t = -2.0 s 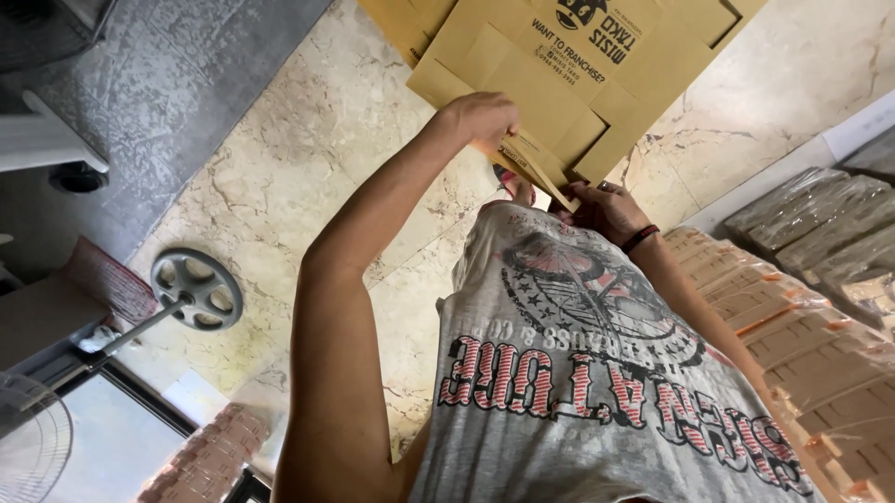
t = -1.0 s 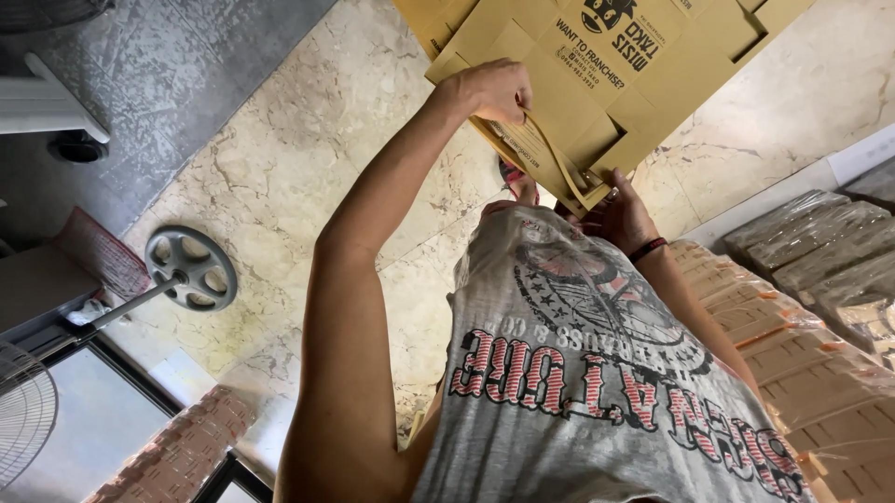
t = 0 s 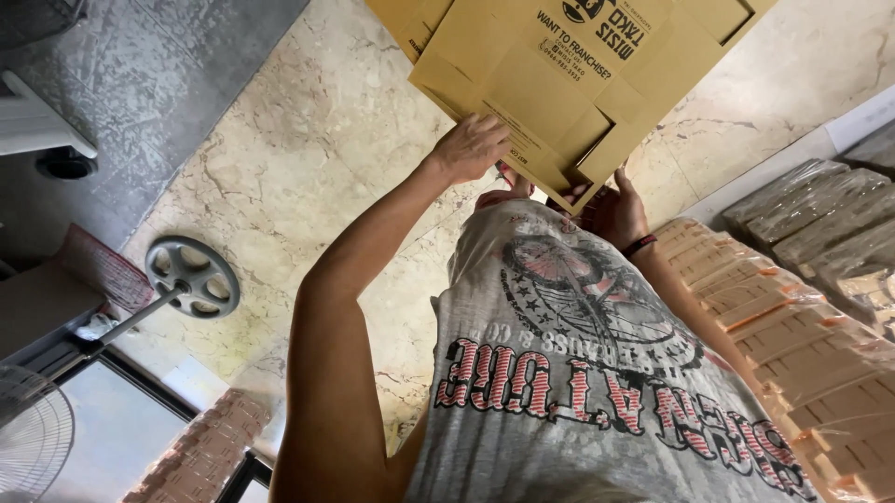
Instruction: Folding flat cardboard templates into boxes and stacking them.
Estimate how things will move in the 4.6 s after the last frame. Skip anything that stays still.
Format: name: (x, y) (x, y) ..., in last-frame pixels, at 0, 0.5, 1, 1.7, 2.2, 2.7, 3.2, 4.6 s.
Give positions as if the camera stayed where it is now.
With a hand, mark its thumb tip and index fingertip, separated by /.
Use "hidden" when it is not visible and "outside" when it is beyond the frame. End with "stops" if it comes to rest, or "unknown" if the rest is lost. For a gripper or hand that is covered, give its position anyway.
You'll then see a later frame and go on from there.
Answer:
bunch of large printed die-cut cardboard sheets: (598, 31) (591, 44) (589, 47) (591, 46) (589, 47) (591, 45) (585, 43) outside
left hand: (493, 148)/(498, 151) (491, 151)/(498, 150) (488, 154)/(493, 153) (490, 156)/(494, 155) (492, 159)/(491, 159) (495, 157)/(498, 157) (493, 154)/(511, 142) (619, 96)/outside
right hand: (616, 166)/(573, 188) (589, 161)/(579, 187) (588, 164)/(588, 190) (578, 189)/(580, 199) (577, 189)/(580, 200) (586, 183)/(586, 198) (583, 186)/(582, 195) (603, 116)/(625, 151)

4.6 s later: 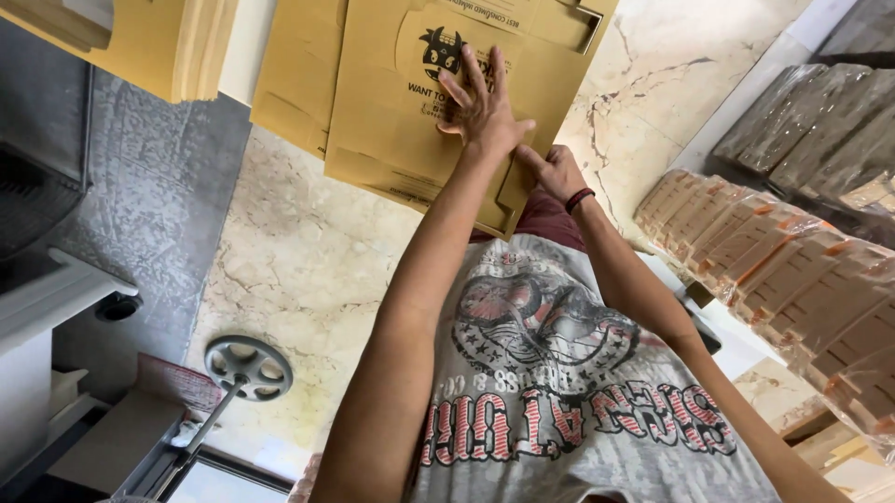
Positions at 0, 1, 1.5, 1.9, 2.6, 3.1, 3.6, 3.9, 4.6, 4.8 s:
bunch of large printed die-cut cardboard sheets: (468, 35) (477, 25) (471, 20) outside (534, 38) outside outside outside outside outside
left hand: (528, 123)/(492, 46) (524, 122)/(502, 42) (489, 112)/(497, 37) (495, 103)/(519, 56) outside outside (536, 36)/(520, 21) (641, 78)/(624, 58) (580, 76)/(579, 64) (517, 177)/(506, 198)
right hand: (516, 150)/(548, 175) (534, 128)/(522, 139) (524, 129)/(538, 153) (546, 121)/(548, 138) (527, 171)/(504, 170) unknown

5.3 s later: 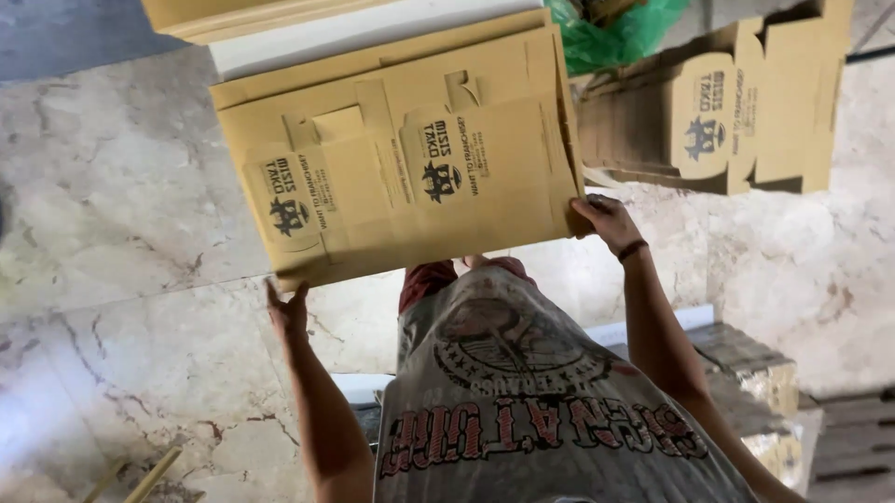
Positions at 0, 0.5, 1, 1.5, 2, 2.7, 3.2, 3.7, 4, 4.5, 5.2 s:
bunch of large printed die-cut cardboard sheets: (399, 156) (385, 151) (460, 117) (462, 134) (451, 174) (442, 159) (435, 151) (439, 121) (437, 117) (416, 180) (472, 165)
left hand: (310, 280)/(267, 273) (562, 203)/(545, 139) (554, 194)/(543, 128) (476, 205)/(522, 160) (479, 207)/(528, 176) (463, 174)/(521, 182) (461, 178)/(520, 187) (456, 165)/(522, 186) (458, 160)/(520, 182) (590, 492)/(579, 497) (696, 400)/(713, 413)
right hand: (570, 203)/(578, 213) (568, 216)/(571, 237) (570, 222)/(574, 237) (505, 221)/(499, 225) (505, 235)/(502, 234) (499, 217)/(504, 229) (496, 212)/(496, 228) (496, 213)/(499, 228) (499, 223)/(499, 243) (543, 224)/(515, 251) (587, 202)/(572, 226)

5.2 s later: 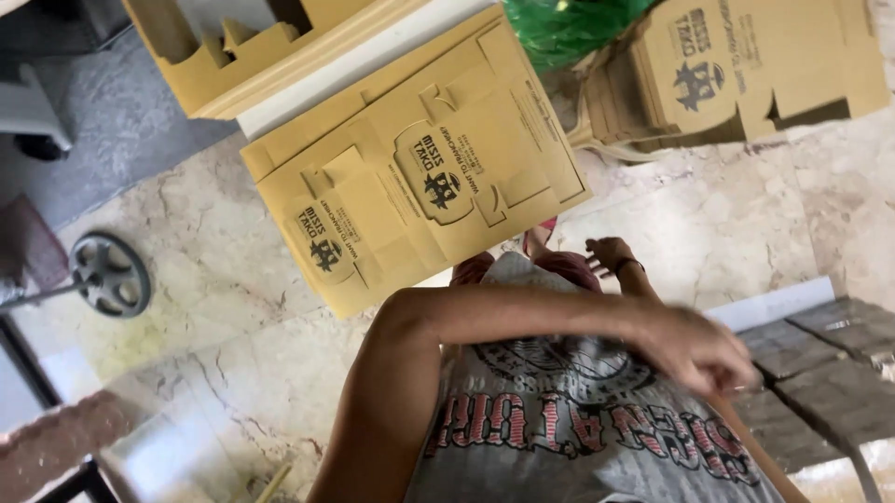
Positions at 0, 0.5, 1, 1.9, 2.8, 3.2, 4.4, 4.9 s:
bunch of large printed die-cut cardboard sheets: (413, 170) (413, 170) (413, 170) (393, 184) (390, 190) (386, 186) (379, 192) (379, 192)
bunch of flat cardboard box templates: hidden hidden hidden (466, 159) (466, 152) (461, 146) (767, 50) (756, 37)
left hand: (710, 382)/(729, 395) (749, 353)/(754, 365) (709, 306)/(722, 326) (554, 225)/(557, 191) (572, 213)/(552, 207) (564, 210)/(551, 194) (616, 114)/(582, 81) (655, 94)/(632, 49)
right hand: (575, 185)/(571, 213) (580, 199)/(583, 213) (582, 204)/(588, 207) (572, 179)/(578, 183) (522, 151)/(531, 162) (525, 151)/(536, 155) outside (870, 50)/(877, 52)

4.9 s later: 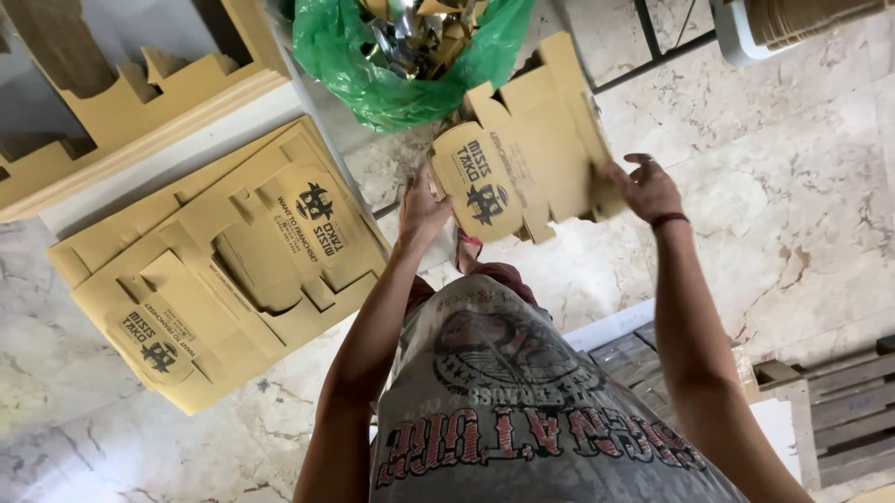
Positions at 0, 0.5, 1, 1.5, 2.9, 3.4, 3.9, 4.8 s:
bunch of large printed die-cut cardboard sheets: (231, 272) (231, 272) (231, 272) (231, 272) (255, 275) (254, 257) (267, 266) (260, 271)
left hand: (451, 201)/(431, 160) (456, 159)/(443, 126) (454, 151)/(451, 129) (448, 158)/(440, 113) (184, 410)/(175, 396) (193, 400)/(176, 390) (198, 408)/(192, 391) (268, 315)/(218, 281)
right hand: (605, 172)/(617, 169) (576, 219)/(607, 177) (581, 210)/(613, 166) (575, 210)/(606, 180) (366, 280)/(371, 281) (370, 273)/(383, 280) (308, 325)/(312, 322) (247, 347)/(266, 348)

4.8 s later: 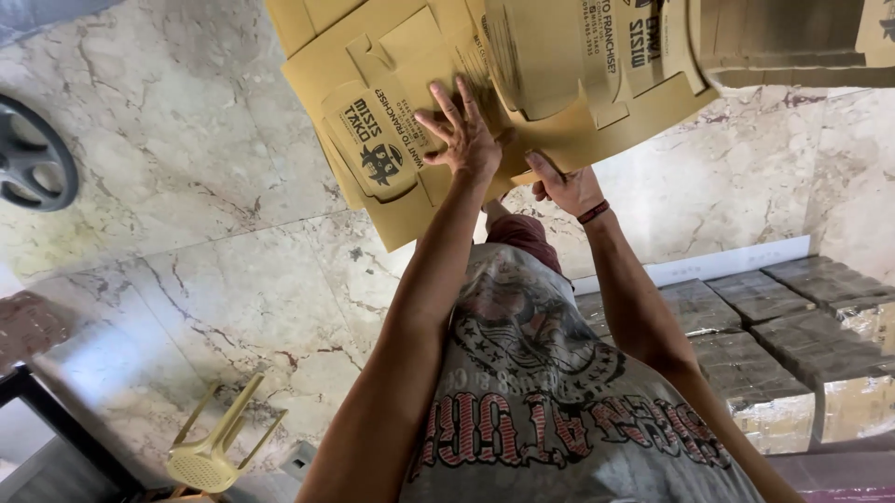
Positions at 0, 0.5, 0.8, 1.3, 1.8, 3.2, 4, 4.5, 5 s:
bunch of large printed die-cut cardboard sheets: (496, 77) (499, 82) (499, 94) (502, 95) (507, 80) (494, 106) (499, 95) (487, 97) (500, 80)
left hand: (498, 136)/(456, 76) (506, 142)/(447, 78) (520, 157)/(455, 93) (525, 157)/(456, 90) (493, 151)/(458, 86) (427, 174)/(458, 123) (407, 159)/(461, 138) (393, 165)/(462, 136) (394, 159)/(415, 122)
right hand: (527, 154)/(535, 164) (516, 173)/(505, 178) (510, 184)/(526, 210) (505, 178)/(505, 202) (507, 174)/(498, 178) (440, 197)/(450, 214) (433, 187)/(435, 180) (448, 195)/(452, 189) (473, 212)/(481, 220)

